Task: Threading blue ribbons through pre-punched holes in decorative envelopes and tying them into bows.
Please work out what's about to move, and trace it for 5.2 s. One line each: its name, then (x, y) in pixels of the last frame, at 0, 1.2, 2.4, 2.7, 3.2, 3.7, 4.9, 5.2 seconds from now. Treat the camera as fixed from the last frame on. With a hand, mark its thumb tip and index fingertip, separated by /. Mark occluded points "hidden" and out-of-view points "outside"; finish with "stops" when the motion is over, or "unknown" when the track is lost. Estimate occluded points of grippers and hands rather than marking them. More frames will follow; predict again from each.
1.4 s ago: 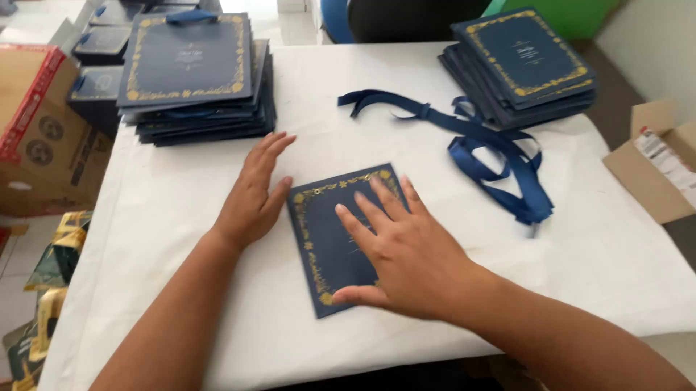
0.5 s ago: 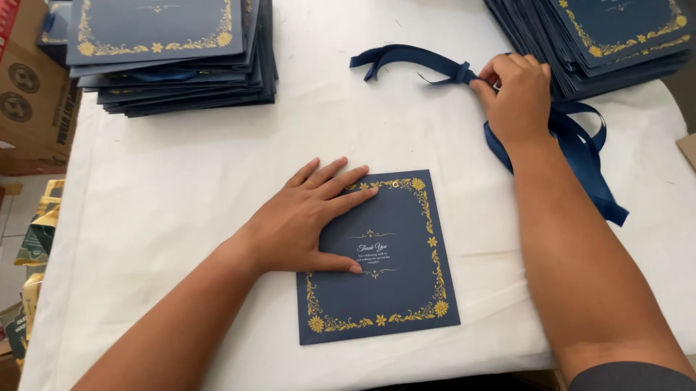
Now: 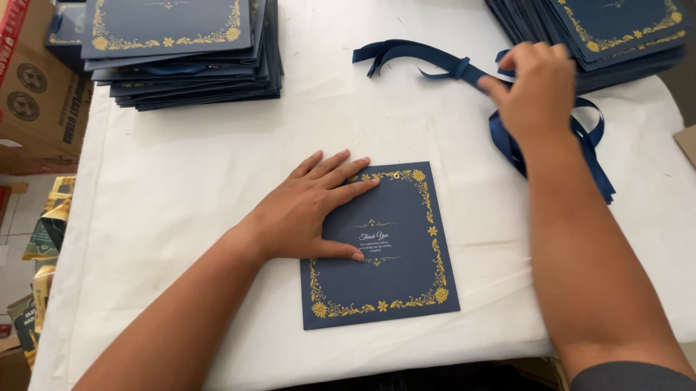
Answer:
blue satin ribbon: hidden (397, 182) (469, 207) (483, 204) (482, 217) stops
left hand: (362, 261)/(379, 180) (343, 175)/(312, 187) (359, 186)/(351, 152) (357, 187)/(361, 165) (363, 197)/(365, 192) (365, 200)/(364, 193) (373, 202)/(375, 197) (360, 201)/(370, 197)
right hand: (480, 79)/(504, 69) (442, 169)/(446, 165) (370, 202)/(370, 183) (376, 188)/(375, 168) (375, 199)/(367, 190) (378, 195)/(379, 200) (382, 197)/(374, 197) (382, 201)/(374, 205)

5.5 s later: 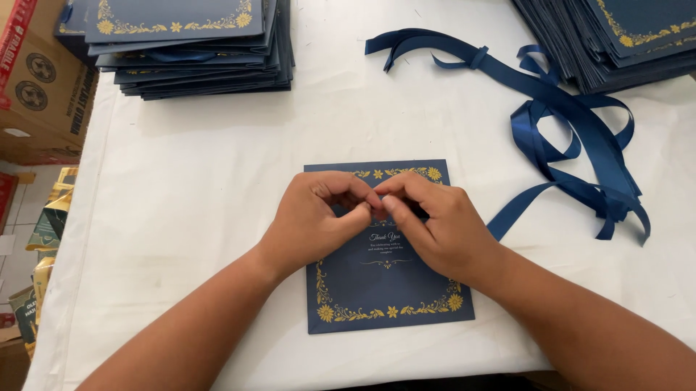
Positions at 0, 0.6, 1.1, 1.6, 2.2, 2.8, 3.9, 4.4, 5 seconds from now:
navy envelope with gold floral border: (386, 244) (386, 244) (386, 244) (386, 244) (386, 244) (386, 244) (379, 259) (368, 303) (370, 304)
blue satin ribbon: (505, 219) (507, 219) (508, 218) (508, 218) (510, 210) (509, 213) (522, 204) (501, 218) (498, 221)
left hand: (373, 210)/(382, 206) (378, 202)/(381, 191) (375, 200)/(378, 198) (374, 200)/(374, 198) (372, 213)/(373, 216) (375, 204)/(374, 204) (367, 209)/(361, 168) (354, 225)/(359, 226) (354, 223)/(371, 224)
right hand: (388, 195)/(376, 193) (391, 196)/(389, 196) (390, 192)/(387, 201) (388, 200)/(386, 204) (388, 204)/(386, 203) (387, 204)/(380, 198) (416, 170)/(413, 169) (383, 215)/(385, 218) (377, 221)/(385, 227)

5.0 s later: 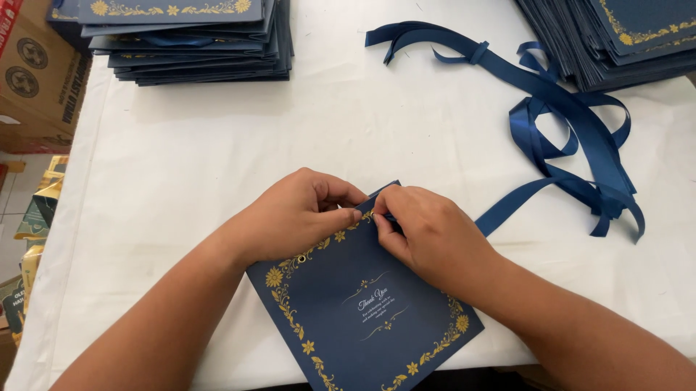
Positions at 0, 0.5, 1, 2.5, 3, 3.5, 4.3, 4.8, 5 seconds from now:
navy envelope with gold floral border: (368, 296) (374, 303) (374, 302) (375, 279) (375, 278) (375, 278) (375, 278) (376, 280) (394, 292)
blue satin ribbon: (497, 215) (499, 217) (499, 218) (510, 207) (515, 206) (435, 194) (342, 135) (316, 152) (277, 134)
left hand: (353, 214)/(370, 216) (351, 219)/(375, 220) (361, 216)/(369, 216) (372, 222)/(372, 175) (375, 237)/(380, 181) (357, 179)/(365, 156) (385, 200)/(383, 212) (311, 118)/(319, 113) (224, 87)/(241, 88)
right hand: (376, 213)/(384, 220) (376, 218)/(384, 221) (376, 219)/(384, 221) (380, 212)/(385, 176) (388, 209)/(394, 179) (446, 201)/(452, 196) (379, 190)/(395, 134) (347, 223)/(347, 161) (370, 194)/(379, 147)

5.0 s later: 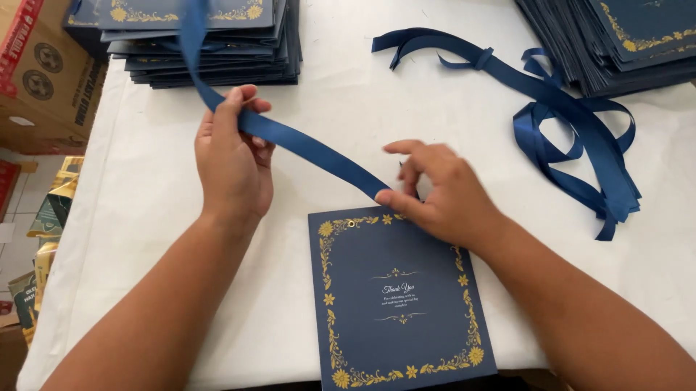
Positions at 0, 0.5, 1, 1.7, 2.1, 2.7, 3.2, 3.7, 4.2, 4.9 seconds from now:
blue satin ribbon: (285, 138) (345, 147) (373, 140) (404, 177) (489, 157) (488, 156) (495, 159) (497, 155) (489, 156) (490, 157)
left hand: (235, 92)/(252, 93) (249, 100)/(280, 93) (338, 136)/(327, 124) (373, 169)/(367, 158) (392, 196)/(387, 186) (385, 182)/(373, 169) (385, 188)/(383, 183) stops
right hand: (375, 197)/(384, 151) (415, 163)/(403, 141) (429, 155)/(436, 104) (399, 178)/(398, 135) (409, 190)/(380, 150) (381, 201)/(383, 174) (394, 190)/(394, 184) (393, 187)/(386, 182) (395, 191)/(391, 189) (394, 192)/(391, 188)

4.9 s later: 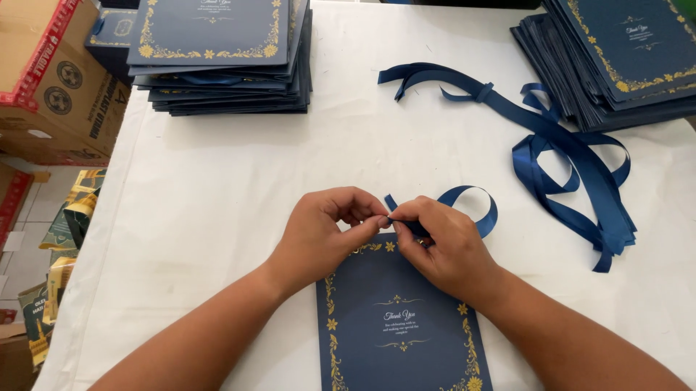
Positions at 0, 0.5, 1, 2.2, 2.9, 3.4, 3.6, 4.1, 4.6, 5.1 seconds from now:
navy envelope with gold floral border: (400, 321) (400, 321) (400, 321) (400, 321) (400, 321) (400, 321) (398, 323) (412, 288) (432, 304) (433, 306)
blue satin ribbon: (487, 194) (493, 199) (500, 202) (503, 212) (504, 212) (504, 213) (505, 214) (524, 244) (517, 259) (518, 256)
left hand: (384, 224)/(383, 217) (378, 224)/(386, 222) (376, 231)/(388, 229) (385, 223)/(385, 227) (381, 225)/(384, 222) (376, 243)/(368, 219) (374, 247)/(366, 237) (374, 222)/(370, 223) (365, 246)/(397, 225) (373, 253)/(397, 211)
right hand: (396, 223)/(393, 219) (396, 225)/(386, 222) (396, 217)/(387, 216) (397, 227)/(394, 220) (395, 225)/(392, 218) (403, 222)/(399, 218) (401, 223)/(398, 219) (397, 227)/(397, 229) (392, 248)/(396, 254) (389, 248)/(397, 255)

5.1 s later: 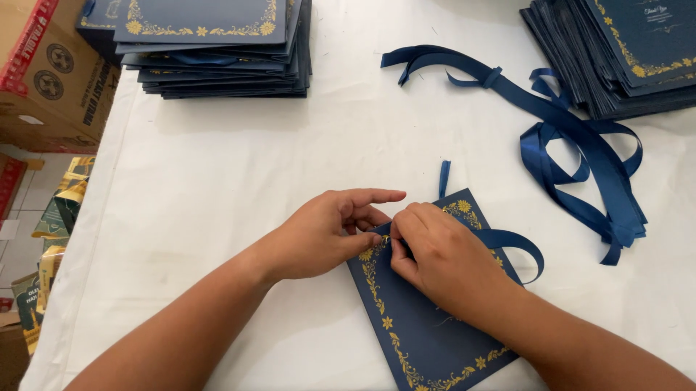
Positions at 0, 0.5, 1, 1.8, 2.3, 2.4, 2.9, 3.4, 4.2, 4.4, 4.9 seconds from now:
navy envelope with gold floral border: (439, 298) (440, 296) (441, 300) (440, 296) (428, 303) (403, 313) (390, 315) (386, 324) stops
blue satin ribbon: (529, 247) (533, 245) (531, 247) (470, 265) (462, 267) (440, 272) (414, 248) (390, 249) (390, 233) (387, 231) (388, 244)
left hand: (377, 242)/(402, 198) (376, 234)/(403, 196) (371, 243)/(401, 226) (347, 170)/(327, 177) (350, 198)/(334, 210) (351, 193)/(336, 205) (358, 190)/(332, 210) (344, 183)/(336, 188) (369, 236)/(363, 237) (367, 236)/(364, 241) (357, 186)/(329, 210)
right hand: (393, 237)/(401, 244) (397, 238)/(402, 240) (390, 254)/(397, 256) (499, 137)/(498, 149) (441, 188)/(453, 196) (438, 186)/(449, 189) (415, 198)/(445, 211) (426, 182)/(432, 185) (406, 243)/(423, 242) (408, 240)/(413, 240) (425, 186)/(438, 207)

